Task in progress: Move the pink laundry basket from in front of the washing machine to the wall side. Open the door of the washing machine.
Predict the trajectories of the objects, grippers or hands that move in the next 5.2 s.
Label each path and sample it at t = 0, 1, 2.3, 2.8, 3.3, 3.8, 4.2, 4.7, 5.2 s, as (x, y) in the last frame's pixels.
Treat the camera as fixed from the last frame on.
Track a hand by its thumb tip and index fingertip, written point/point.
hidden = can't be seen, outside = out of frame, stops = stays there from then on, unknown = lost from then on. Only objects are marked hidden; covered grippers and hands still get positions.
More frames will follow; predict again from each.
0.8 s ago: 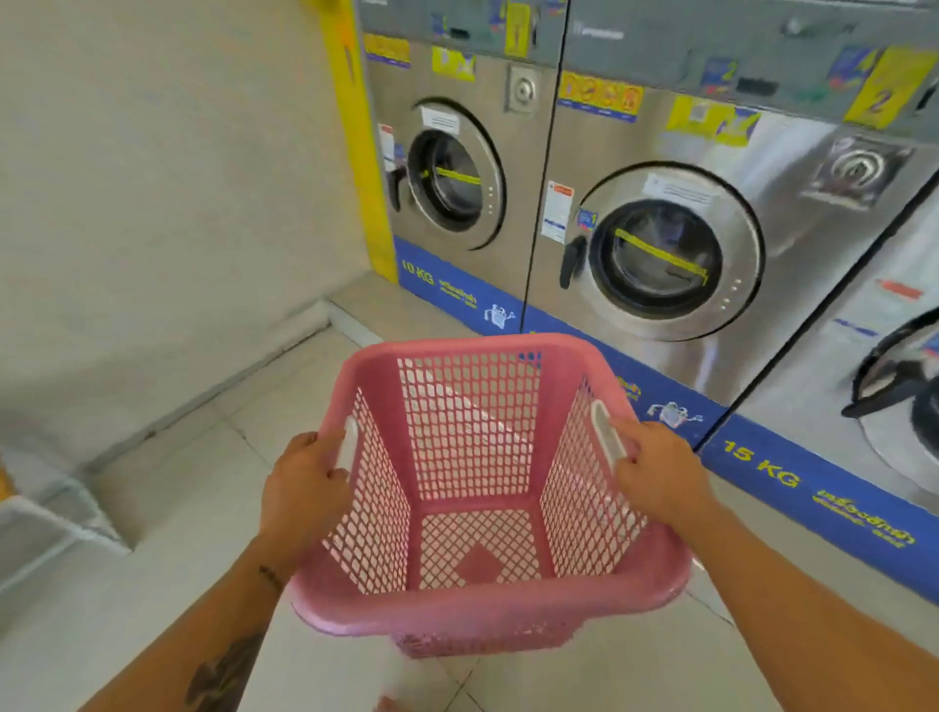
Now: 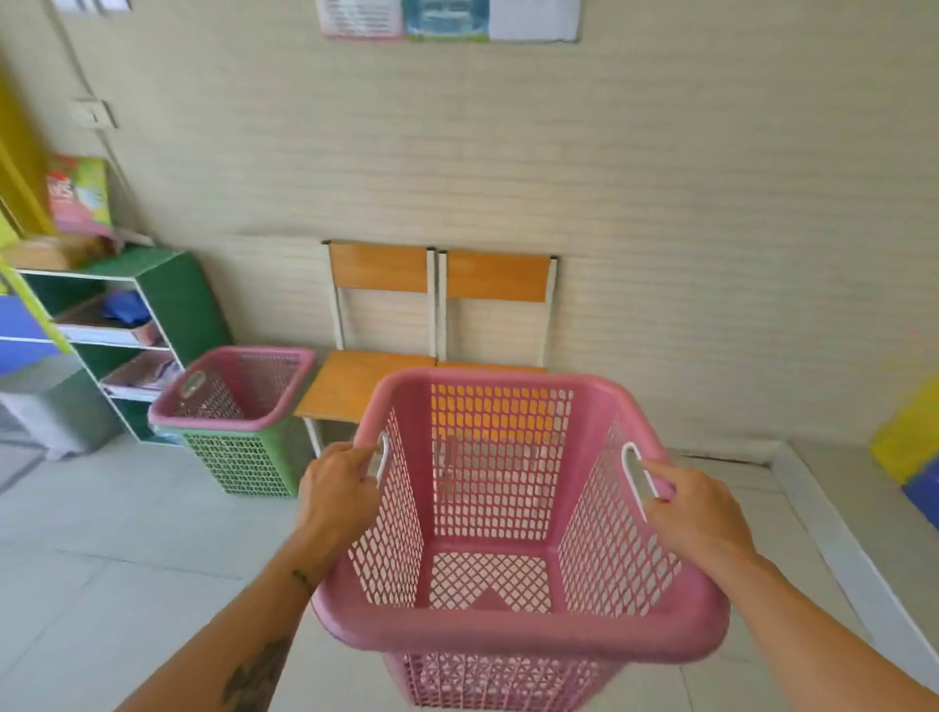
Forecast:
pink laundry basket: (506, 529) (213, 319) (211, 324) (223, 364) (210, 342) (210, 342) hidden hidden hidden
left hand: (364, 478)/(378, 445) (92, 327)/(99, 318) (154, 322)/(167, 315) (171, 363)/(183, 364) (190, 307)/(206, 309) (268, 279)/(288, 279) (380, 271)/(401, 270) (580, 279)/(603, 278) (866, 341)/(900, 344)
right hand: (644, 489)/(632, 458) (297, 280)/(296, 272) (272, 330)/(278, 324) (266, 374)/(283, 369) (255, 331)/(275, 326) (295, 310)/(326, 305) (397, 324)/(437, 316) (614, 338)/(665, 337) outside

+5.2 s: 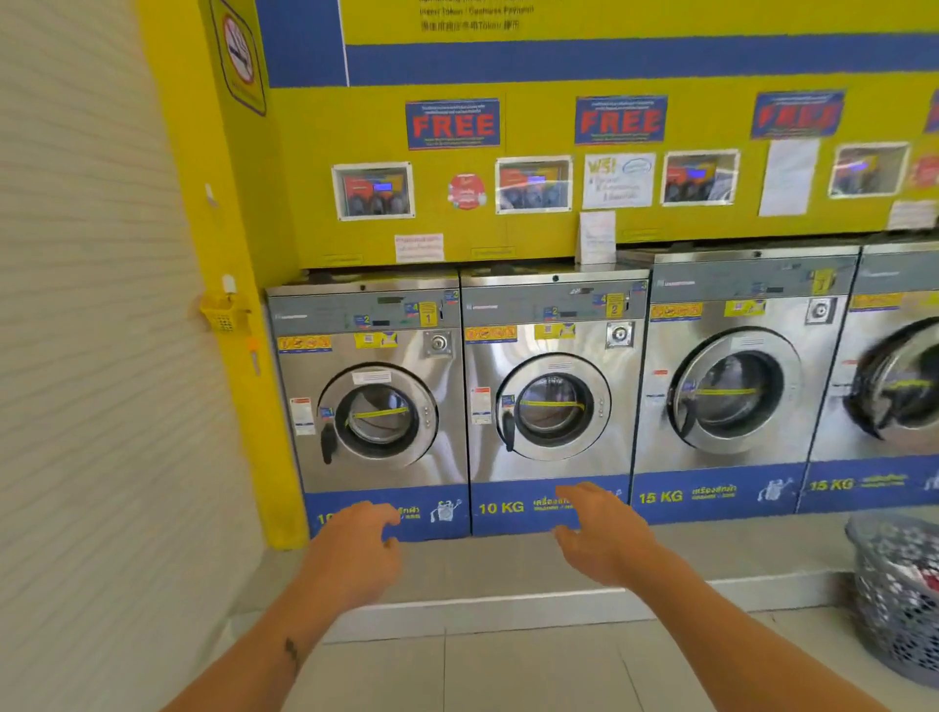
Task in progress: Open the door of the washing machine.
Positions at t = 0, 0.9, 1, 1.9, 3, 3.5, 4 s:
round steel washing machine door: (553, 407) (553, 407) (553, 407) (559, 399) (579, 419) (633, 418) (651, 413)
left hand: (392, 534)/(399, 511) (490, 376)/(495, 363) (501, 373)/(504, 357) (506, 385)/(516, 372) (554, 398)/(572, 394) (628, 406)/(655, 391) (671, 391)/(692, 377)
right hand: (559, 522)/(559, 483) (548, 393)/(550, 384) (547, 392)/(550, 384) (510, 413)/(514, 412) (580, 450)/(574, 444) (656, 430)/(659, 409) (697, 422)/(708, 400)

